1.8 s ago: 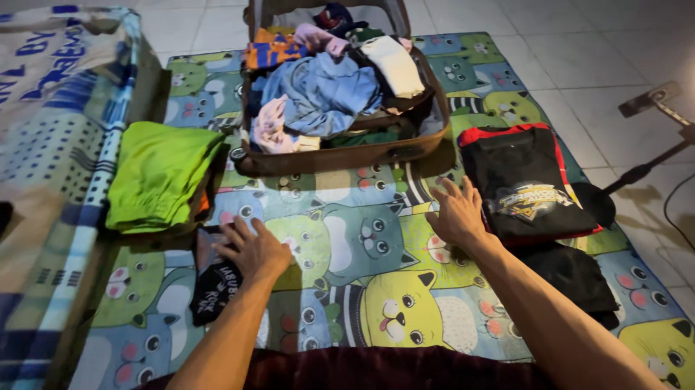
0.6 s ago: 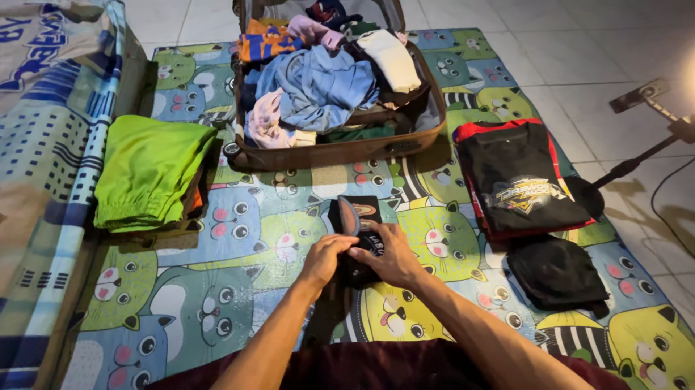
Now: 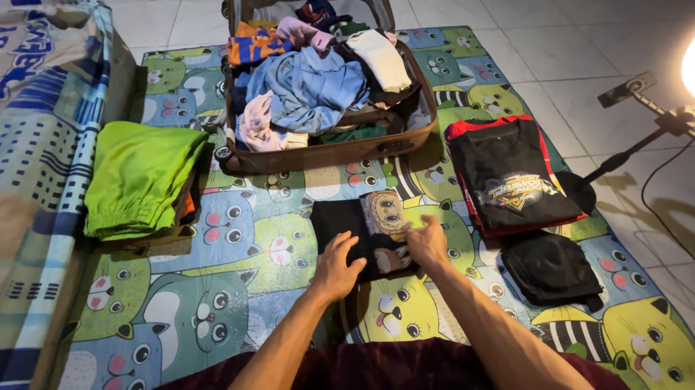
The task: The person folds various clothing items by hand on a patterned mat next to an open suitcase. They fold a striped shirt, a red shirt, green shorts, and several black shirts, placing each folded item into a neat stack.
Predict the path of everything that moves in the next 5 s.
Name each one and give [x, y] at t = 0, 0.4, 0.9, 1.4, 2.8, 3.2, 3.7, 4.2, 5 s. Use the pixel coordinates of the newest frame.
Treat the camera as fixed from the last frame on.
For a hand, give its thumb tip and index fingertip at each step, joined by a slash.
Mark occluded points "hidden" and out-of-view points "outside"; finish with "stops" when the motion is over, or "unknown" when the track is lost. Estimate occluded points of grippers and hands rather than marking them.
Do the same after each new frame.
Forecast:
black T-shirt with cartoon print: [361, 236] [356, 230] [364, 233] [352, 233] [343, 236] [339, 236] [311, 238] [304, 241] [313, 241]
left hand: [362, 260]/[354, 238] [361, 279]/[358, 245] [344, 278]/[333, 248] [336, 272]/[325, 250] [290, 267]/[276, 240] [285, 263]/[274, 240] [279, 263]/[269, 239] [275, 251]/[273, 243] [282, 239]/[266, 220]
right hand: [409, 228]/[421, 217] [371, 254]/[382, 223] [431, 217]/[445, 207] [396, 238]/[405, 218] [402, 215]/[409, 209] [412, 202]/[415, 201] [290, 225]/[298, 215] [330, 241]/[333, 219] [336, 257]/[341, 225]

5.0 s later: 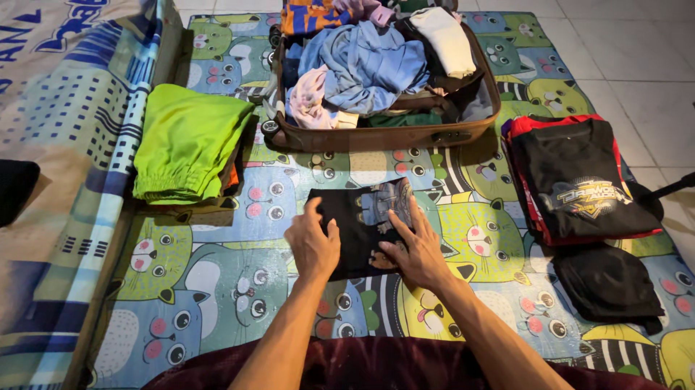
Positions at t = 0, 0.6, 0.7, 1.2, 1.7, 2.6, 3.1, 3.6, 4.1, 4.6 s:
left hand: [332, 222]/[318, 201] [326, 234]/[320, 219] [327, 238]/[318, 217] [357, 227]/[343, 196] [360, 230]/[346, 197] [373, 253]/[359, 207] [375, 267]/[355, 201] [372, 267]/[354, 198] [355, 229]/[338, 202] [367, 211]/[369, 223]
right hand: [384, 247]/[392, 213] [384, 248]/[391, 215] [384, 248]/[393, 213] [392, 191]/[402, 172] [387, 185]/[403, 179] [364, 235]/[392, 188] [360, 229]/[397, 185] [365, 228]/[386, 194] [390, 218]/[412, 196] [404, 226]/[402, 211]

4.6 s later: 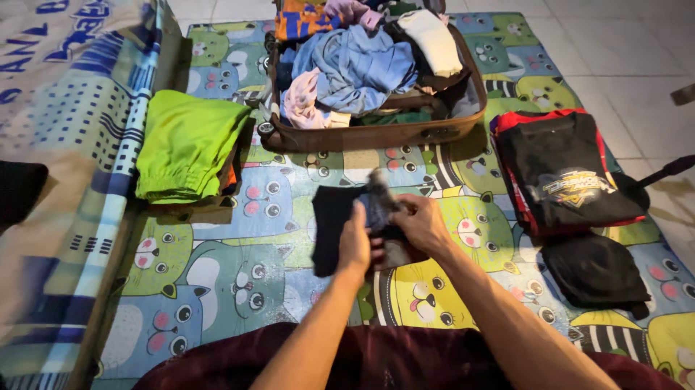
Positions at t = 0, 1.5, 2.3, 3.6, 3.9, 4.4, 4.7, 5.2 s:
black T-shirt with cartoon print: [364, 224] [566, 165] [569, 147] [558, 158] stops
left hand: [359, 202]/[363, 215] [553, 201]/[524, 186] [550, 166]/[543, 136] [390, 133]/[378, 137] [392, 134]/[382, 136] [389, 134]/[379, 137] [391, 133]/[380, 136] [387, 125]/[391, 122]
right hand: [395, 216]/[394, 202] [637, 190]/[643, 173] [576, 166]/[598, 135] [440, 113]/[440, 111] [421, 128]/[415, 123] [404, 136]/[406, 112] [403, 137]/[398, 132] [412, 137]/[414, 133]

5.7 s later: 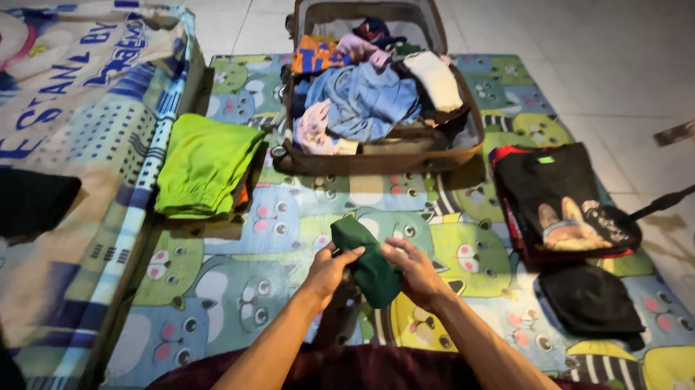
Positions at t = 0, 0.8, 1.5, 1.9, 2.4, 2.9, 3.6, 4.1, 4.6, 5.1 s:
dark green shorts: [367, 260] [356, 248] [364, 244] [369, 244] [363, 243] [368, 244] [339, 249] [339, 251] [342, 251] [334, 251]
left hand: [360, 249]/[360, 239] [331, 239]/[337, 232] [318, 250]/[313, 233] [321, 251]/[318, 233] [326, 248]/[323, 235] [329, 246]/[325, 234] [280, 245]/[280, 245] [268, 239]/[262, 236] [283, 251]/[267, 238] [272, 231]/[248, 216]
right hand: [387, 253]/[385, 242] [374, 240]/[370, 218] [417, 239]/[423, 220] [339, 244]/[348, 238] [350, 235]/[356, 231] [349, 237]/[352, 232] [323, 251]/[323, 234] [316, 252]/[317, 222] [316, 266]/[313, 231] [321, 227]/[320, 227]

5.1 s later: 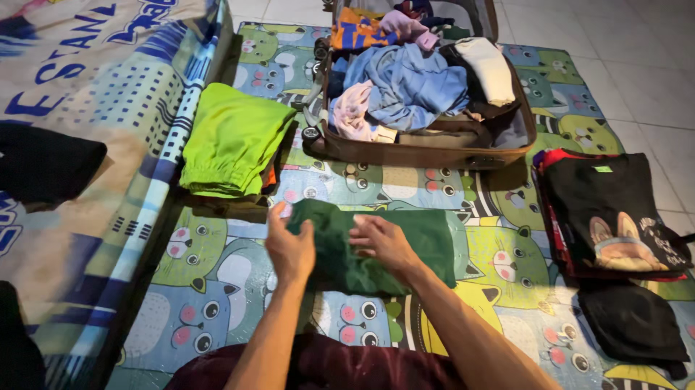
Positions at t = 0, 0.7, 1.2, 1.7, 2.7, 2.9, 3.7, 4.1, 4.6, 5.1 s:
dark green shorts: [371, 247] [428, 251] [418, 250] [369, 231] [273, 151] [235, 108] [235, 130] stops
left hand: [307, 220]/[283, 201] [393, 264]/[369, 245] [374, 244]/[366, 244] [355, 241]/[322, 232] [245, 146]/[240, 137] [204, 113]/[197, 107] [208, 159]/[176, 150] [333, 152]/[322, 122] [370, 171]/[361, 137] [373, 172]/[359, 139]
right hand: [360, 220]/[355, 219] [472, 247]/[475, 235] [461, 254]/[468, 245] [395, 233]/[423, 217] [290, 137]/[288, 129] [259, 114]/[271, 103] [276, 168]/[280, 158] [370, 130]/[372, 124] [390, 142]/[395, 130] [413, 125]/[412, 131]

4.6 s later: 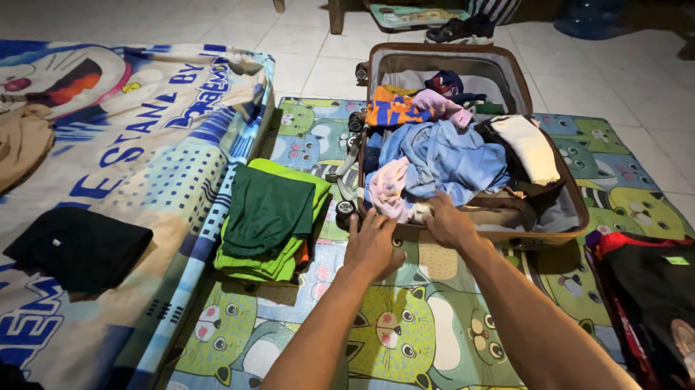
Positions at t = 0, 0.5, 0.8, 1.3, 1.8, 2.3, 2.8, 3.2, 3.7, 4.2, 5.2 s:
light blue garment: [443, 160] [451, 167] [448, 222] [479, 334] [443, 344] [386, 357] [360, 363] [343, 365] [296, 363] [245, 335] outside
pale pink patterned garment: [389, 188] [394, 191] [389, 212] [430, 299] outside outside [437, 352] [405, 366] [360, 385] outside [185, 376]
left hand: [403, 257]/[393, 218] [408, 258]/[391, 219] [394, 229]/[408, 233] [476, 368]/[480, 368] [415, 298]/[413, 269] [335, 352]/[324, 323] [345, 378]/[322, 355] [275, 334]/[300, 334] [246, 344]/[270, 330] [241, 345]/[254, 322] outside
right hand: [425, 218]/[430, 204] [451, 208]/[450, 213] [435, 296]/[437, 303] [503, 280]/[486, 279] [535, 307]/[487, 283] [556, 344]/[537, 338] outside/[384, 372] [410, 329]/[403, 335] [371, 370]/[392, 302] [287, 337]/[273, 327] [50, 298]/[85, 260]

